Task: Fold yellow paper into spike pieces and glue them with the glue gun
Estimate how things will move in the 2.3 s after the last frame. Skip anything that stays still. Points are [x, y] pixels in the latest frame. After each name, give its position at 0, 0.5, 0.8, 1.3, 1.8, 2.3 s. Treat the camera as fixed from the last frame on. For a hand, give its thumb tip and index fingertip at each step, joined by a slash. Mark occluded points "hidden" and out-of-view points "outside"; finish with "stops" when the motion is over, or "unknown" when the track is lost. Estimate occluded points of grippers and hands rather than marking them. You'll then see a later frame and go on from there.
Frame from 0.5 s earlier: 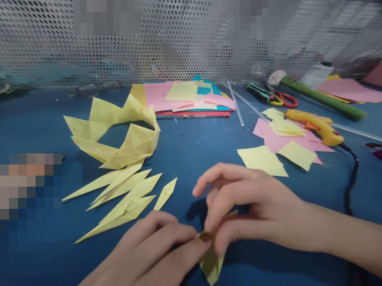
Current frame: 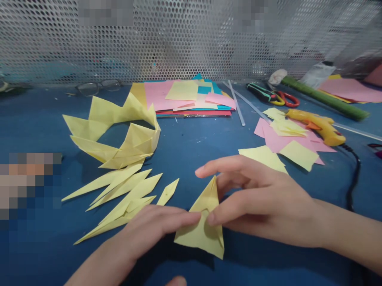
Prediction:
right hand: [222, 214]/[213, 229] [215, 223]/[208, 228] [217, 231]/[216, 233] [212, 230]/[217, 233] [210, 222]/[216, 230] [212, 221]/[216, 229]

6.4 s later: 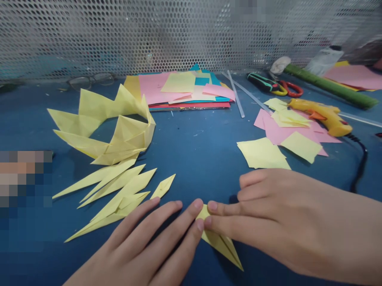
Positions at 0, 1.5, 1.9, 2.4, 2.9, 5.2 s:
yellow paper being folded: [216, 235] [209, 210] [205, 209] [204, 207] stops
right hand: [230, 213]/[214, 227] [216, 233]/[219, 221] [212, 227]/[219, 228] [212, 213]/[209, 221] [205, 220]/[210, 224] [208, 216]/[216, 226]

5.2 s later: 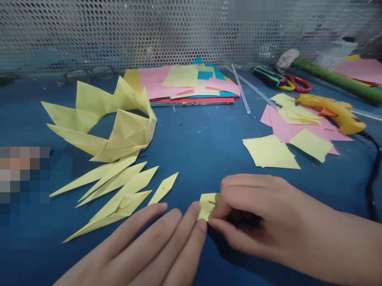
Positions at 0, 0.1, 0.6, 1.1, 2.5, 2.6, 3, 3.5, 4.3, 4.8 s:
yellow paper being folded: [208, 207] [208, 206] [209, 205] [211, 206] [219, 221] [219, 221] [224, 218] [222, 220] [219, 221] [223, 217]
left hand: [172, 259]/[201, 235] [170, 259]/[199, 235] [175, 262]/[197, 235] [174, 257]/[197, 232] [183, 254]/[202, 222] [183, 256]/[202, 223] [183, 254]/[202, 223] [187, 260]/[202, 231] [187, 272]/[207, 237] [197, 272]/[205, 226]
right hand: [214, 218]/[223, 229] [214, 217]/[224, 227] [216, 214]/[226, 223] [222, 210]/[228, 214] [214, 209]/[210, 217] [213, 207]/[210, 216] [219, 206]/[210, 210] [225, 212]/[218, 226] [222, 220]/[220, 225] [241, 218]/[238, 221]

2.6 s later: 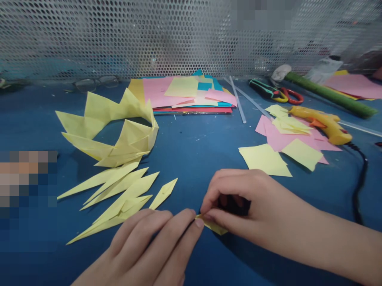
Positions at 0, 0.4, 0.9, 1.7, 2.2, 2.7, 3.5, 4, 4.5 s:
yellow paper being folded: [215, 225] [220, 222] [218, 223] [215, 225] [218, 221] [212, 214] [211, 218] [202, 223] [202, 223]
left hand: [181, 257]/[199, 227] [181, 255]/[199, 226] [184, 261]/[199, 234] [184, 274]/[203, 240] [193, 276]/[202, 230] [197, 278]/[204, 230] [201, 269]/[210, 226] [197, 271]/[204, 242] [178, 261]/[203, 245]
right hand: [210, 212]/[206, 220] [215, 210]/[206, 215] [220, 215]/[214, 230] [217, 224]/[216, 229] [235, 222]/[233, 225] [225, 219]/[222, 216] [230, 225]/[234, 223] [219, 223]/[223, 234] [222, 234]/[225, 253]

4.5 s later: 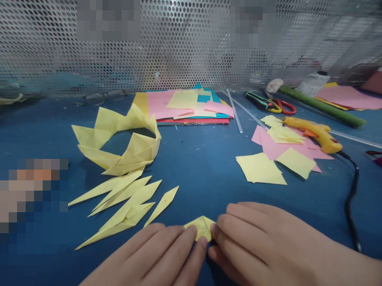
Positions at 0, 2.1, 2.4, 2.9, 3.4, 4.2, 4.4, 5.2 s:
right hand: [220, 239]/[223, 258] [236, 237]/[221, 253] unknown

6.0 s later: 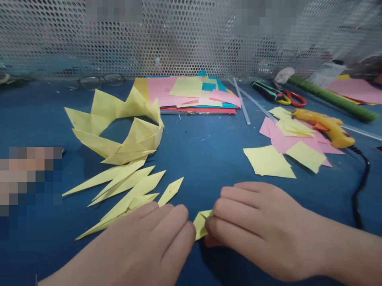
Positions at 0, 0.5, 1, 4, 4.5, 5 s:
yellow paper being folded: [201, 223] [197, 228] [195, 230] [194, 234] [193, 235] [198, 217]
left hand: [180, 227]/[182, 240] [174, 249]/[186, 245] [166, 243]/[174, 248] unknown
right hand: [212, 228]/[225, 240] [200, 240]/[212, 237] [199, 237]/[211, 237] [203, 224]/[187, 236] [198, 230]/[183, 237] [203, 214]/[193, 220]

